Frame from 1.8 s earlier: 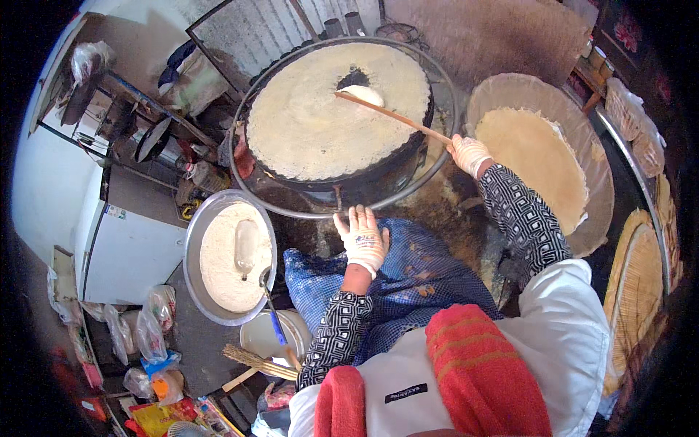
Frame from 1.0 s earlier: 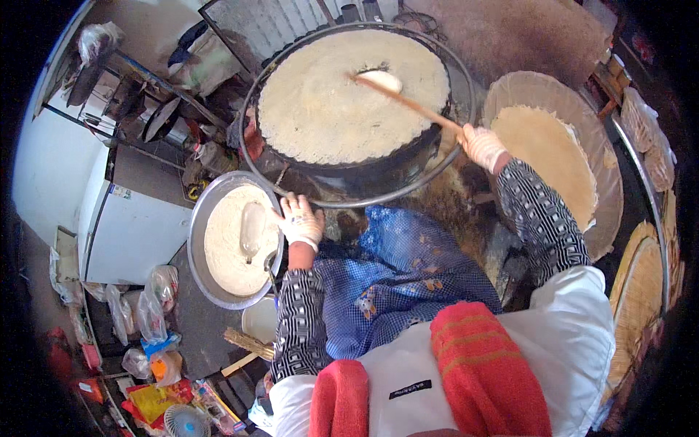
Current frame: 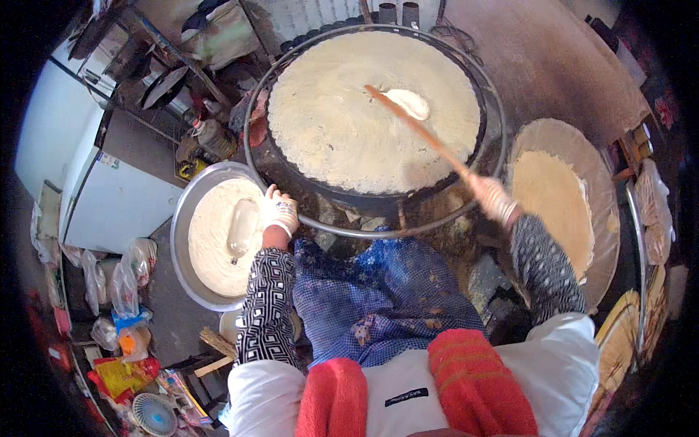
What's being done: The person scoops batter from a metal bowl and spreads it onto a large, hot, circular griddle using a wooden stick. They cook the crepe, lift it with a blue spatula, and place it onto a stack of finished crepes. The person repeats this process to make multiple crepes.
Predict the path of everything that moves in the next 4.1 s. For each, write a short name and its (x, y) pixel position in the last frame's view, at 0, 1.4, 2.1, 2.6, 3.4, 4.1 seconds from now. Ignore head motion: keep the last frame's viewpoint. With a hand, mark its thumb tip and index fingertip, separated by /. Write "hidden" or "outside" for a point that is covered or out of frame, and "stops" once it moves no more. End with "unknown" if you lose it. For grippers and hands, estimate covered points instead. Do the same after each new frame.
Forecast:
wooden batter spreading stick: (426, 135) (422, 180) (403, 173) (403, 192) (413, 177) (476, 147)
metal ladle with blue handle: (262, 302) (262, 302) (236, 301) (289, 162) (314, 162) (262, 268)
left hand: (291, 212)/(290, 211) (287, 294)/(265, 279) (270, 335)/(247, 321) (311, 195)/(296, 174) (321, 183)/(326, 177) (266, 283)/(268, 280)
right hand: (469, 177)/(472, 193) (420, 212)/(421, 198) (411, 198)/(406, 188) (414, 233)/(407, 218) (429, 229)/(423, 216) (499, 200)/(497, 183)

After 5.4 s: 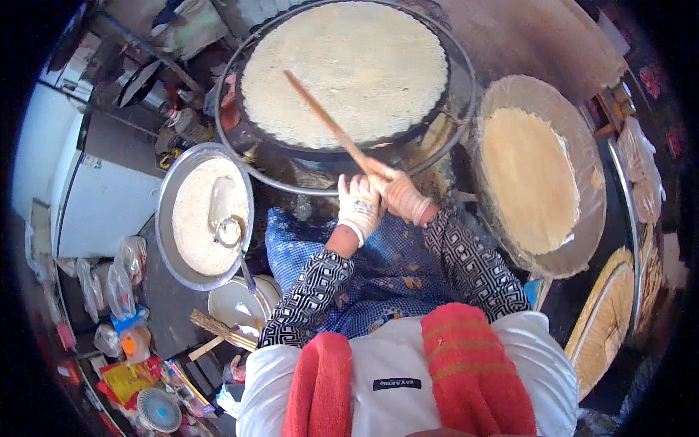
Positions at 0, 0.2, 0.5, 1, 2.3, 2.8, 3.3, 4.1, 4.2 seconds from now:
wooden batter spreading stick: (333, 128) (378, 113) (385, 100) (306, 108) (355, 89) (321, 123) (398, 49) (269, 184) (238, 230)
large round rotating griddle with ring rail: (345, 84) (339, 80) (339, 80) (334, 83) (338, 81) (336, 82) (335, 87) (318, 91) (318, 91)
left hand: (378, 207)/(370, 184) (316, 201)/(312, 170) (262, 180)/(257, 157) (351, 194)/(343, 190) (325, 196)/(318, 188) (343, 191)/(339, 186) (265, 178)/(267, 178) (313, 208)/(299, 200) (324, 233)/(302, 223)
right hand: (373, 174)/(370, 160) (408, 160)/(405, 145) (416, 148)/(414, 134) (364, 144)/(361, 128) (402, 137)/(397, 119) (398, 176)/(390, 157) (444, 97)/(441, 82) (370, 230)/(365, 209) (353, 251)/(343, 235)

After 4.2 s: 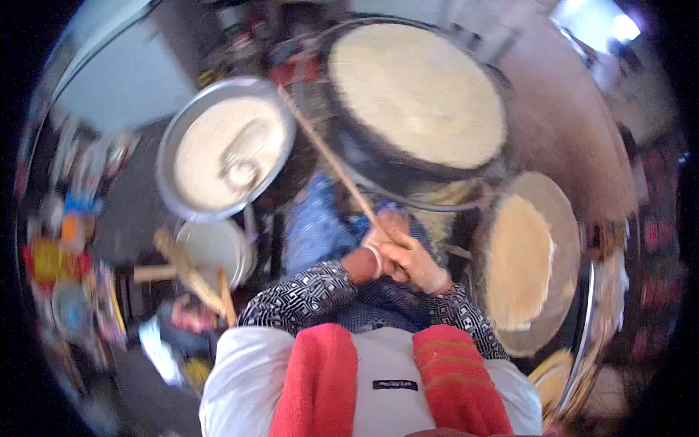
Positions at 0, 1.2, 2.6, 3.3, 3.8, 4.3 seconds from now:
wooden batter spreading stick: (336, 166) (230, 312) stops
long flat wooden scraping stick: (226, 295) (325, 316) (414, 192) (461, 200) (357, 184) (401, 179)
left hand: (377, 220)/(360, 202) (234, 394)/(272, 379) (402, 181)/(405, 142) (451, 187)/(460, 152) (338, 169)/(332, 127) (360, 208)/(353, 189)
right hand: (390, 249)/(382, 233) (449, 349)/(436, 349) (431, 266)/(425, 246) (462, 266)/(459, 252) (396, 255)/(393, 231) (412, 259)/(413, 237)

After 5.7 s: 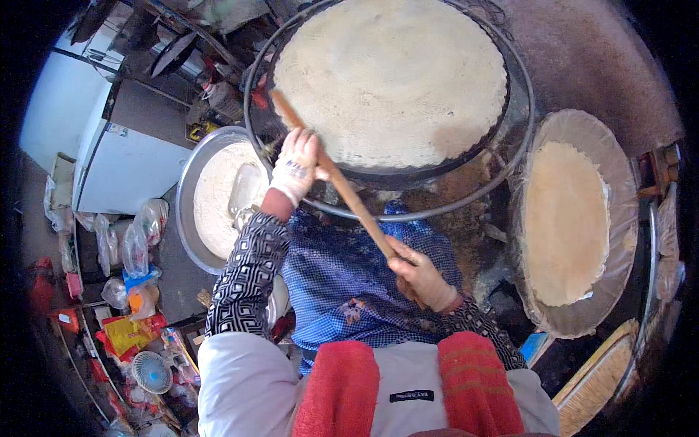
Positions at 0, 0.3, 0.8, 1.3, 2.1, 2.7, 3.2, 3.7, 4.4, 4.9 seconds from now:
long flat wooden scraping stick: (346, 194) (379, 188) (422, 140) (332, 144) (325, 208) (461, 186) (407, 204) (352, 177) (405, 191) (450, 160)
left hand: (328, 175)/(314, 136) (376, 199)/(359, 141) (415, 108)/(403, 82) (316, 126)/(302, 96) (362, 254)/(344, 206) (450, 179)/(446, 135) (400, 206)/(387, 154) (329, 206)/(318, 186) (410, 230)/(405, 178) (441, 136)/(436, 100)
right hand: (391, 265)/(387, 242) (421, 293)/(427, 266) (447, 203)/(442, 189) (373, 200)/(373, 181) (403, 275)/(400, 246) (494, 270)/(480, 249) (451, 291)/(445, 268) (391, 243)/(391, 218) (446, 300)/(451, 275) (476, 238)/(464, 223)

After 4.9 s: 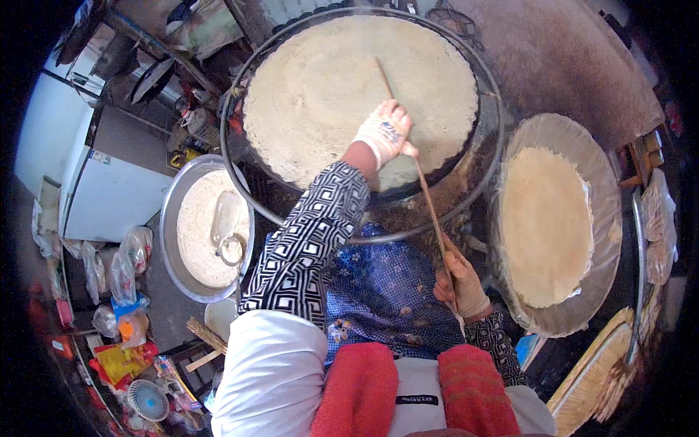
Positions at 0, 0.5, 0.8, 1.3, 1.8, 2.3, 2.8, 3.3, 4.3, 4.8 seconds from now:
long flat wooden scraping stick: (422, 180) (322, 205) (352, 192) (302, 228) (229, 367) stops
large round rotating griddle with ring rail: (362, 111) (362, 111) (362, 111) (362, 111) (362, 111) (362, 111) (362, 111) (362, 111) (359, 106) (341, 102)
blue spatula with metal blade: (526, 350) (526, 350) (526, 350) (526, 350) (526, 350) (526, 350) (510, 341) (393, 275) (339, 210) (333, 204)
left hand: (413, 156)/(407, 120) (301, 194)/(282, 160) (290, 224)/(278, 205) (444, 291)/(441, 261) (387, 292)/(384, 288) (295, 251)/(275, 236) (294, 251)/(276, 238) (299, 255)/(283, 244) (224, 160)/(227, 145) (316, 239)/(312, 227)
right hand: (452, 255)/(440, 240) (367, 272)/(367, 247) (415, 257)/(415, 234) (392, 272)/(384, 249) (282, 397)/(251, 366) (489, 337)/(510, 335) (488, 349)/(509, 347) (420, 266)/(413, 255) (375, 198)/(375, 196) (370, 189)/(366, 185)

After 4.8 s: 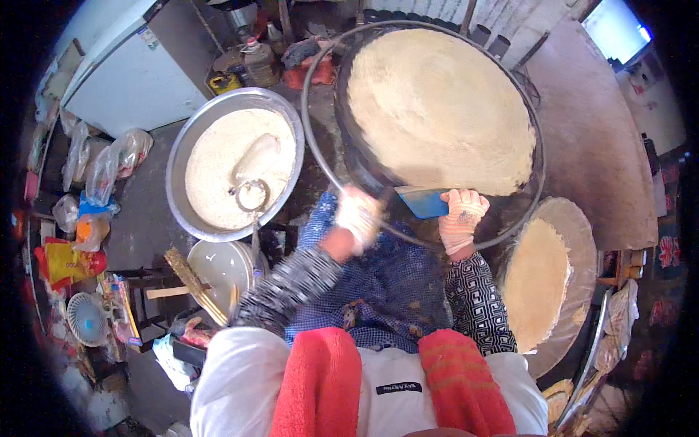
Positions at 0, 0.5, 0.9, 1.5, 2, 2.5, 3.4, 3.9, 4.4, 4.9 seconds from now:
large round rotating griddle with ring rail: (437, 120) (440, 130) (440, 130) (440, 130) (440, 130) (440, 130) (440, 130) (440, 130) (441, 139) (448, 148)
large thin crepe: (440, 111) (440, 112) (440, 127) (452, 126) (453, 116) (456, 107) (453, 105) (456, 105) (456, 108) (466, 115)
blue spatula with metal blade: (425, 202) (423, 195) (425, 195) (416, 173) (391, 144) (392, 126) (390, 134) (392, 127) (394, 129) (406, 124)
left hand: (370, 223)/(370, 211) (360, 265)/(354, 223) unknown
right hand: (445, 202)/(446, 199) (445, 195)/(444, 191) (448, 196)/(446, 188) (440, 176)/(433, 166) (416, 152)/(408, 142) (415, 138)/(407, 127) (410, 148)/(406, 141) (409, 138)/(411, 133) (413, 138)/(413, 135) (417, 133)/(418, 131)

